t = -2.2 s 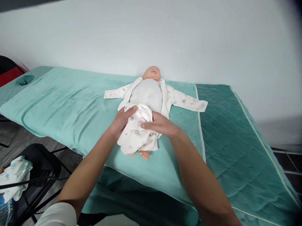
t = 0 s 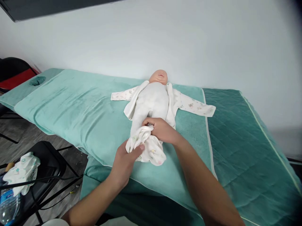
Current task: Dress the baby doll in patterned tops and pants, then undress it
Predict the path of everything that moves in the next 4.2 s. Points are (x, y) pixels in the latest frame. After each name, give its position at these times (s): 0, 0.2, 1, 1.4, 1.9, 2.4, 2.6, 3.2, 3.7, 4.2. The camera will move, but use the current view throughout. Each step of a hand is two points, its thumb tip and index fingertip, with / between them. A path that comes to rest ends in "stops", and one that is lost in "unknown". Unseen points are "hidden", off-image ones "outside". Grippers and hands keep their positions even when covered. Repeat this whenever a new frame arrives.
white patterned baby pants: (147, 147) (147, 150) (140, 152) (141, 147) (139, 139) (142, 134) (142, 133) (148, 131) (146, 134) (146, 134)
left hand: (144, 142)/(145, 139) (142, 150)/(143, 144) (129, 150)/(131, 152) (128, 141)/(127, 143) (127, 126)/(128, 125) (131, 117)/(131, 115) (129, 118)/(130, 116) (130, 121)/(132, 120) (123, 108)/(124, 108) (132, 101)/(130, 104)
right hand: (145, 132)/(143, 130) (145, 132)/(143, 133) (142, 136)/(143, 138) (139, 136)/(145, 137) (140, 137)/(142, 135) (144, 129)/(144, 129) (143, 127)/(145, 128) (163, 110)/(165, 113) (175, 108)/(178, 107) (170, 107)/(170, 111)

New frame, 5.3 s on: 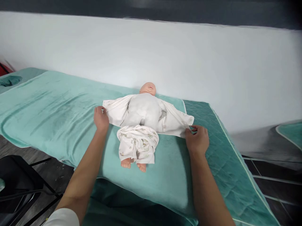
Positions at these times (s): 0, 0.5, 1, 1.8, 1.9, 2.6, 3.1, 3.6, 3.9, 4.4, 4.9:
white patterned baby pants: (138, 143) (138, 143) (138, 143) (136, 143) (135, 142) (136, 142) (140, 137) (138, 138) (138, 139) (140, 134) (139, 136)
white patterned baby top: (168, 116) (168, 108) stops
left hand: (104, 111)/(105, 109) (127, 120)/(128, 121) (128, 123)/(127, 123) (125, 123)/(124, 123) (124, 121)/(123, 122) (126, 122)/(124, 123) (124, 115)/(123, 118) (130, 120)/(128, 119) (132, 122)/(127, 122) (126, 108)/(122, 110) (129, 112)/(129, 113)
right hand: (188, 129)/(190, 126) (155, 133)/(154, 135) (156, 133)/(156, 134) (152, 144)/(154, 145) (151, 139)/(152, 142) (144, 128)/(147, 133) (159, 114)/(160, 120) (154, 124)/(153, 120) (152, 121)/(151, 119) (160, 117)/(161, 117) (159, 118)/(163, 115)

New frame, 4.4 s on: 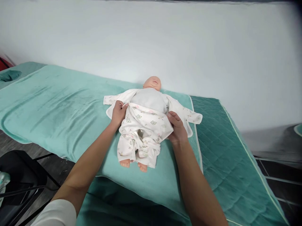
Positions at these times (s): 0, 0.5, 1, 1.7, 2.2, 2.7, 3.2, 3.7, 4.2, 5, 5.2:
left hand: (128, 105)/(124, 107) (131, 109)/(131, 110) (130, 109)/(131, 108) (136, 111)/(138, 108) (136, 111)/(138, 106) (133, 108)/(135, 107) (136, 109)/(135, 110) (137, 99)/(136, 101) (137, 100)/(135, 102) (139, 96)/(137, 98) (136, 99)/(136, 100)
right hand: (165, 115)/(166, 114) (164, 116)/(168, 112) (164, 114)/(165, 113) (159, 118)/(163, 112) (160, 117)/(165, 112) (162, 115)/(164, 113) (160, 114)/(162, 117) (161, 104)/(163, 108) (160, 105)/(160, 108) (160, 100)/(162, 104) (162, 104)/(162, 106)

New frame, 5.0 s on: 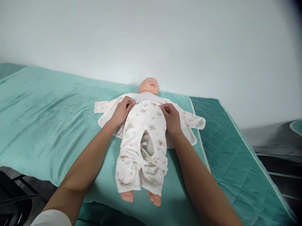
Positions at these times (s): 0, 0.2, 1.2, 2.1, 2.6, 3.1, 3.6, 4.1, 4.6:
left hand: (134, 103)/(133, 105) (132, 106)/(132, 106) (129, 119)/(129, 116) (130, 119)/(130, 116) (128, 117)/(128, 115) (127, 122)/(133, 117) (130, 120)/(134, 118) (132, 120)/(133, 113) (136, 117)/(139, 111)
right hand: (159, 107)/(161, 110) (161, 110)/(162, 112) (161, 124)/(161, 123) unknown

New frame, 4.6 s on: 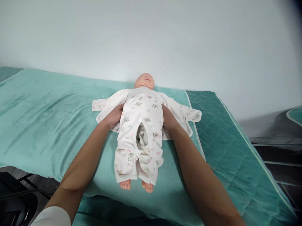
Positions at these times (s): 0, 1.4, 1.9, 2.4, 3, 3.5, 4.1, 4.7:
right hand: (149, 112)/(150, 108) (153, 107)/(150, 106) (154, 106)/(149, 106) (154, 108)/(151, 109) (158, 103)/(157, 102) (149, 103)/(151, 100) (147, 91)/(151, 96) (150, 91)/(153, 94)

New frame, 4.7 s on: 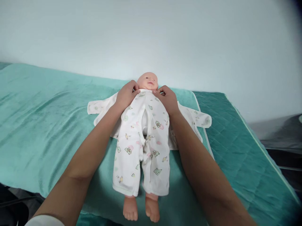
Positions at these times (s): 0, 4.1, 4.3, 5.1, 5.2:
baby doll: (145, 117) hidden (144, 112) stops

